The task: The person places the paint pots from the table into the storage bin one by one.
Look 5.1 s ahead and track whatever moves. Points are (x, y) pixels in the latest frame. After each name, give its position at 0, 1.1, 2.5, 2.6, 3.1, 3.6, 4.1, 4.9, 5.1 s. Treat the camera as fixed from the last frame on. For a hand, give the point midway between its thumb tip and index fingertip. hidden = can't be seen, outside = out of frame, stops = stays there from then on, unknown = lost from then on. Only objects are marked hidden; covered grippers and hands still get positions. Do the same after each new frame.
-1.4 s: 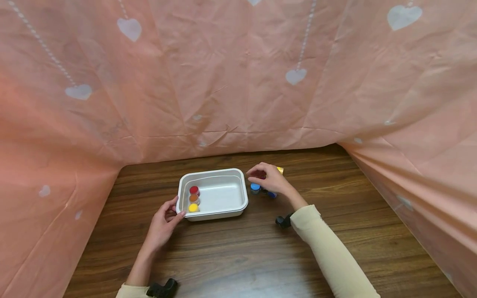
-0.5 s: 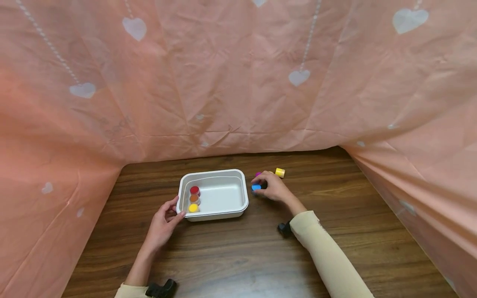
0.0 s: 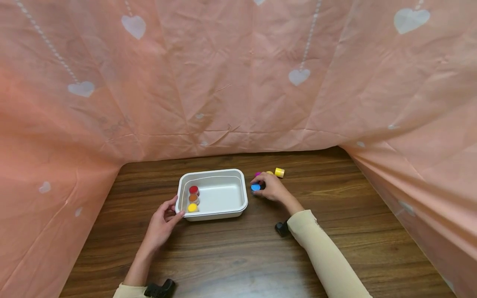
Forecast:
light blue paint pot: (256, 189) (255, 183) (242, 175) (240, 175) (231, 172) (219, 174) (212, 178) (209, 185) (210, 185)
left hand: (185, 204) (186, 204) (189, 203) (190, 203) (194, 202) stops
right hand: (257, 188) (256, 183) (248, 175) (245, 175) (233, 171) (221, 173) (214, 178) (213, 185) (213, 186)

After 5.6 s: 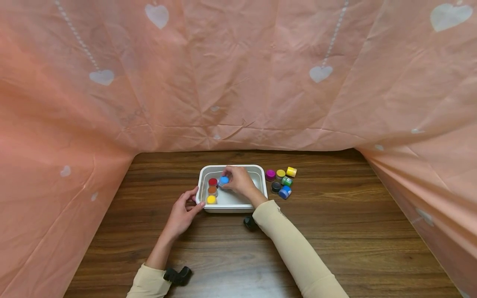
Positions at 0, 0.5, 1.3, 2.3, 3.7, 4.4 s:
black paint pot: (276, 188) (276, 188) (276, 188) (276, 188) (280, 181) (275, 173)
right hand: (226, 183) (226, 184) (229, 181) (275, 175) (278, 182) (279, 171)

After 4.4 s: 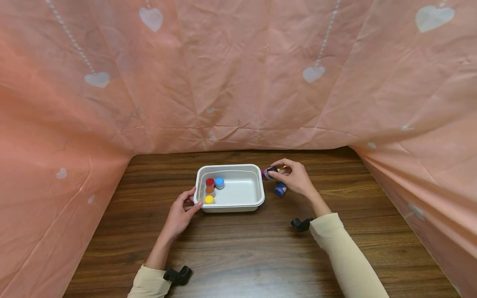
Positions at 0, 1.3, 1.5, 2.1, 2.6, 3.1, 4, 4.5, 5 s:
black paint pot: (271, 172) (247, 167) (240, 169) (228, 174) (223, 179) (221, 184) (221, 188) stops
right hand: (275, 170) (248, 167) (241, 170) (229, 175) (224, 181) (222, 187) (223, 191) stops

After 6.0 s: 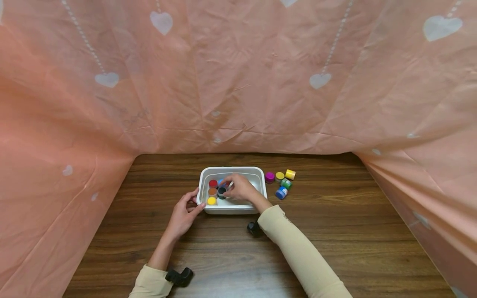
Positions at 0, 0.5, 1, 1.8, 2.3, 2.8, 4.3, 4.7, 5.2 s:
magenta paint pot: (270, 177) (270, 177) (270, 177) (270, 176) (271, 177) (270, 172) (254, 167) (247, 171) (238, 175)
right hand: (226, 191) (236, 185) (258, 170) (272, 174) (272, 176) (272, 171) (256, 167) (247, 172) (237, 175)

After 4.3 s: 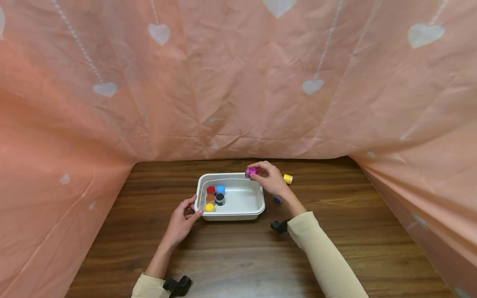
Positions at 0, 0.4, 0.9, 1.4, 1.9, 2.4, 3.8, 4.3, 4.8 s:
magenta paint pot: (251, 172) (244, 176) (235, 180) (231, 185) (225, 192) (224, 197) (222, 203) stops
right hand: (253, 172) (244, 177) (235, 180) (229, 186) (226, 193) (225, 199) (224, 206) stops

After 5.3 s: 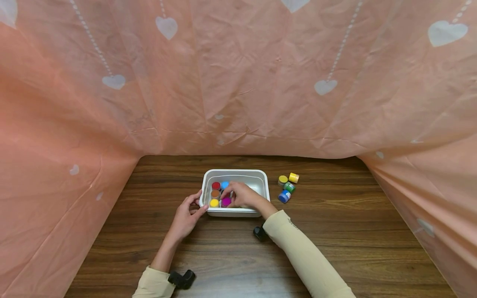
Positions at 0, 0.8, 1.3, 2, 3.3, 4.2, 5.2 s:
dark blue paint pot: (284, 196) (284, 196) (284, 196) (284, 196) (283, 199) (282, 198) (270, 182)
right hand: (229, 204) (228, 204) (236, 195) (275, 183) (286, 200) (284, 199) (271, 183)

